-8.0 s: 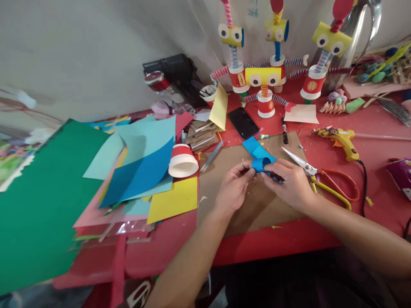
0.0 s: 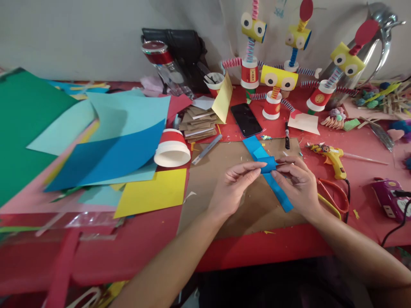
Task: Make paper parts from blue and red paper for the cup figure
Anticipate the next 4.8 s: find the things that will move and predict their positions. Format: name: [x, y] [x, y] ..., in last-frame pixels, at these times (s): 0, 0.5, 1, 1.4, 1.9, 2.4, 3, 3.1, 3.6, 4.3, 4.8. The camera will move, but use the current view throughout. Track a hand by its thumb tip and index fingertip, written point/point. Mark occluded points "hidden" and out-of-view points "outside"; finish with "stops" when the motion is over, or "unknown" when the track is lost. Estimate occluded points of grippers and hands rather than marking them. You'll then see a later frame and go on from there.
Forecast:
left hand: [261, 170]/[262, 166] [261, 170]/[262, 165] [263, 178]/[263, 164] [265, 175]/[263, 164] [263, 175]/[266, 167] [263, 173]/[265, 166] [264, 175]/[267, 168] [264, 175]/[268, 169] [265, 179]/[265, 158] [264, 179]/[264, 180] [261, 177]/[258, 175]
right hand: [273, 171]/[271, 176] [274, 172]/[271, 175] [273, 171]/[272, 176] [272, 172]/[273, 176] [272, 174]/[273, 177] [271, 175]/[273, 176] [274, 175]/[273, 174] [273, 175]/[274, 175] [274, 176]/[276, 177] [271, 180]/[272, 180] [292, 162]/[293, 171]

